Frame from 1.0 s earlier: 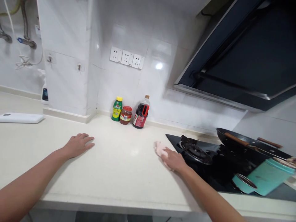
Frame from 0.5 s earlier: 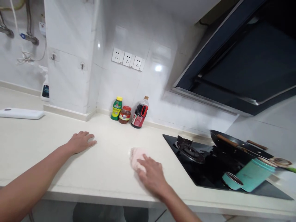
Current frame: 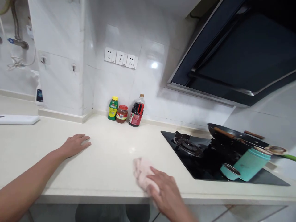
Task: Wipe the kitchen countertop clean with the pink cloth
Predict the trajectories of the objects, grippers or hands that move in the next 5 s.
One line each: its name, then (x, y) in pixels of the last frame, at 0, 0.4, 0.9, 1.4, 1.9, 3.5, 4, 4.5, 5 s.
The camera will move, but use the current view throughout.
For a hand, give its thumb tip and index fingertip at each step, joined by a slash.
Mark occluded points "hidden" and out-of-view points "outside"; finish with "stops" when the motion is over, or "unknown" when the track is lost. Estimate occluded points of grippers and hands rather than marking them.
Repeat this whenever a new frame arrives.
pink cloth: (145, 175) (180, 174) (161, 142) (142, 138) (123, 133) hidden (66, 163) (152, 156) (107, 145)
left hand: (89, 143)/(89, 139) (88, 144)/(88, 139) (90, 144)/(89, 141) (93, 142)/(91, 144) (89, 141)/(90, 143) (84, 130)/(83, 138) (75, 126)/(79, 130) (83, 154)/(86, 149) (59, 156)/(61, 155)
right hand: (150, 187)/(146, 179) (182, 187)/(180, 175) (159, 143)/(160, 140) unknown

